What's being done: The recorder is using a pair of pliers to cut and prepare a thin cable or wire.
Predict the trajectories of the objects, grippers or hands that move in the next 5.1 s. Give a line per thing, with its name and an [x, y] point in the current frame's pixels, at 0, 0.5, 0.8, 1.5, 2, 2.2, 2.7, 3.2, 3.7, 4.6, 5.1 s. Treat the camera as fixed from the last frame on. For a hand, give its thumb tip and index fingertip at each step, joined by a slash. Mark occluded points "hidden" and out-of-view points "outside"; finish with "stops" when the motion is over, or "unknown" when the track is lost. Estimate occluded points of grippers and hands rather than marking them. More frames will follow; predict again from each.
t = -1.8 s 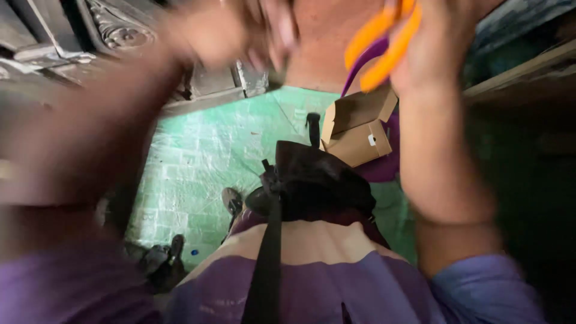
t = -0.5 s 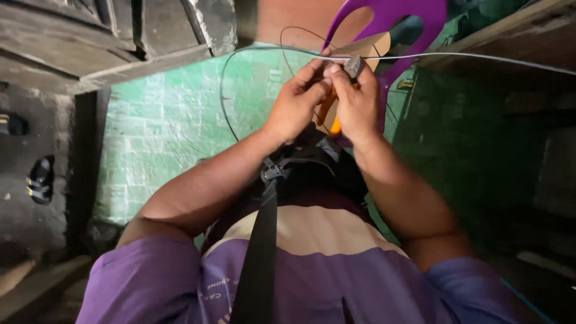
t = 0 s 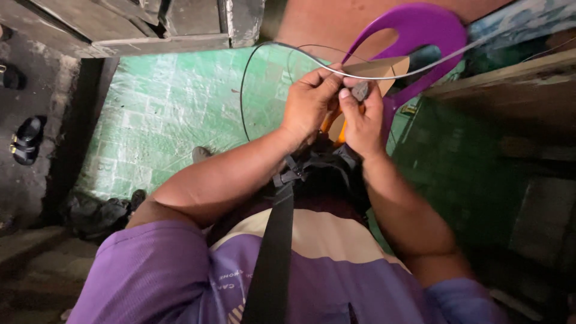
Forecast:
orange-handled pliers: [347, 108] [346, 106] [355, 100] [365, 74] [485, 15] outside [450, 75] [411, 89] [451, 100] [350, 121] [357, 116]
thin black cable: [337, 73] [318, 60] [318, 60] [316, 71] outside [180, 93] [369, 66] [370, 72] [392, 85] [345, 101] [344, 89]
left hand: [336, 73]/[346, 71] [320, 62]/[333, 53] [318, 60]/[332, 55] [332, 78]/[339, 69] [246, 78]/[245, 76] [225, 61]/[226, 60] [180, 69]/[190, 73] [347, 79]/[359, 50] [342, 82]/[359, 68] [341, 110]/[339, 111] [340, 98]/[342, 94]
right hand: [344, 92]/[347, 83] [342, 89]/[343, 87] [345, 90]/[345, 80] [343, 68]/[351, 55] [459, 18]/[463, 11] outside [421, 59]/[431, 60] [388, 86]/[396, 79] [420, 94]/[430, 88] [338, 122]/[337, 123] [346, 113]/[340, 102]

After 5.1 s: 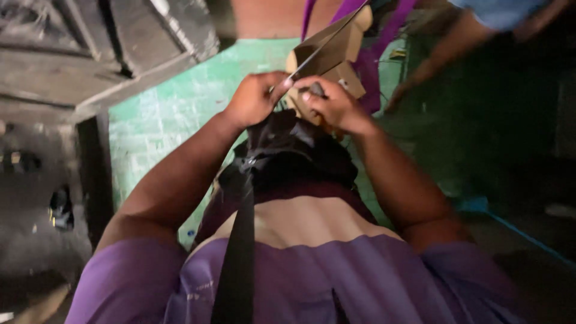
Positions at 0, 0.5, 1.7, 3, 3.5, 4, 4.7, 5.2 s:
orange-handled pliers: [318, 95] [309, 96] [329, 108] outside outside [278, 11] [359, 66] [294, 88]
thin black cable: [294, 74] [252, 61] [276, 77] outside outside [285, 12] [57, 87] [240, 52]
left hand: [291, 85]/[294, 79] [252, 53]/[266, 60] [272, 84]/[267, 67] unknown
right hand: [305, 97]/[297, 87] [294, 93]/[284, 84] [319, 101]/[311, 90] outside outside outside/[275, 5] [354, 34]/[356, 28] [281, 73]/[276, 38]

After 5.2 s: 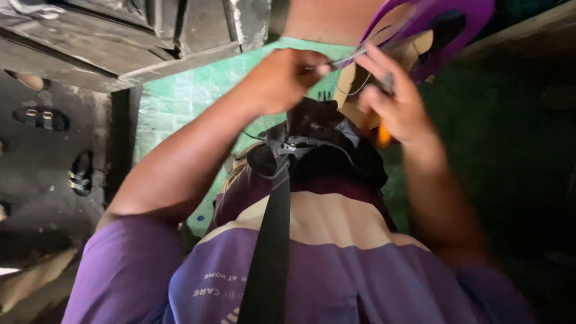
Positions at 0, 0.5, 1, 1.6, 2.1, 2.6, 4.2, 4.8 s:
orange-handled pliers: [383, 103] [549, 37] [433, 140] [450, 94] [363, 82] [357, 89] [515, 48] [327, 176]
thin black cable: [342, 61] [317, 68] [363, 1] [362, 20] [354, 36] [364, 47] [474, 86] [219, 215]
left hand: [324, 65]/[329, 59] [273, 89]/[268, 100] [316, 55]/[323, 60] [331, 60]/[346, 45] [340, 64]/[352, 46] [343, 64]/[352, 68] [238, 149]/[229, 129] [69, 177]/[100, 163]
right hand: [375, 87]/[375, 53] outside/[566, 4] [426, 146]/[428, 124] [438, 112]/[436, 93] [372, 104]/[360, 76] [364, 110]/[361, 90] [494, 80]/[481, 74] [310, 171]/[310, 170]

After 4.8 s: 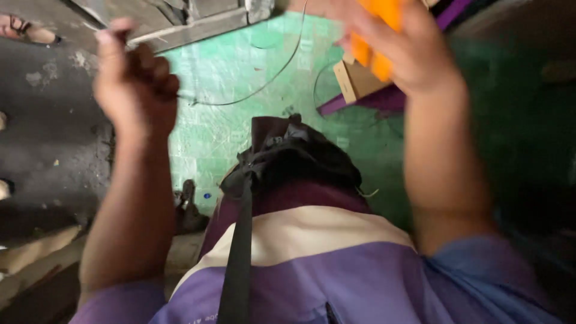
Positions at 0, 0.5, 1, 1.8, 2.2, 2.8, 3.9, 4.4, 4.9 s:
orange-handled pliers: [378, 27] [366, 32] [296, 54] [348, 69] [398, 66] [416, 69] outside [484, 73] [513, 113]
thin black cable: [256, 92] [184, 116] [219, 145] [309, 82] [343, 51] [347, 55] [362, 61] [281, 53] [298, 52]
left hand: [100, 38]/[131, 31] outside/[20, 201] outside/[18, 264] [290, 103]/[283, 74] [322, 74]/[326, 67] [318, 68]/[317, 63] [325, 91]/[335, 70] [251, 72]/[258, 57] [268, 61]/[271, 54]
right hand: [361, 18]/[358, 27] [350, 26]/[345, 13] [283, 55]/[271, 42] [329, 74]/[321, 55] [376, 69]/[372, 36] [388, 81]/[385, 46] outside unknown

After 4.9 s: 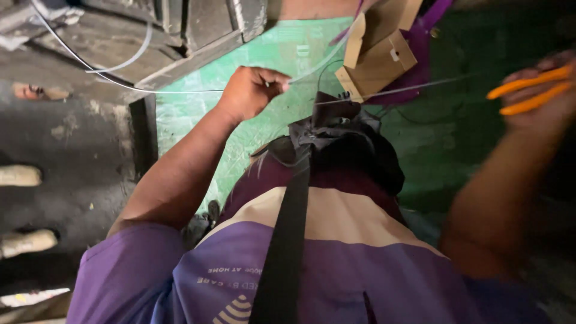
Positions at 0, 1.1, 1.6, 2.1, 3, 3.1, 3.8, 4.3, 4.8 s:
orange-handled pliers: [543, 88] [407, 154] [455, 74] [269, 70] [303, 64] [309, 74] [377, 25] outside outside
thin black cable: [311, 70] [271, 59] [253, 52] [234, 67] [251, 43] [246, 35] [261, 79] [237, 67] [251, 122]
left hand: [286, 88]/[288, 80] [246, 71]/[231, 66] [224, 67]/[216, 63] [225, 78]/[223, 65] [220, 69]/[211, 53] [206, 62]/[195, 43] [142, 11]/[143, 20] [193, 70]/[193, 71] [238, 134]/[232, 132]
right hand: [575, 69]/[558, 70] [392, 143]/[400, 151] [440, 60]/[454, 53] [261, 84]/[250, 58] [283, 77]/[281, 48] [295, 91]/[295, 75] [376, 28]/[386, 11] [538, 75]/[555, 58] unknown

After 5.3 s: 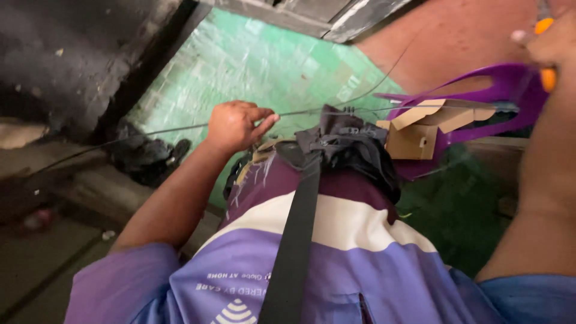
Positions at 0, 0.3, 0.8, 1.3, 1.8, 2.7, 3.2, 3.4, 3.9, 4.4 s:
orange-handled pliers: [545, 36] [437, 84] [441, 146] [481, 157] [417, 150] [390, 143] [402, 145] [406, 143] [414, 132] [447, 127]
thin black cable: [297, 112] [308, 104] [363, 121] [405, 155] [381, 139] [341, 120] [342, 123] [339, 121] [330, 108] [312, 95]
left hand: [276, 117]/[269, 116] [283, 108]/[274, 109] [329, 121]/[330, 110] [382, 152]/[379, 136] [382, 147]/[374, 133] [341, 122]/[341, 111] [338, 121]/[339, 111] [336, 120]/[337, 111] [318, 104]/[316, 94] [290, 90]/[288, 80]
right hand: [513, 40]/[525, 37] [414, 85]/[416, 78] [432, 161]/[414, 147] [471, 176]/[447, 163] [399, 156]/[393, 150] [373, 147]/[371, 149] [382, 150]/[385, 152] [385, 149]/[388, 151] [394, 140]/[400, 143] [427, 133]/[433, 137]

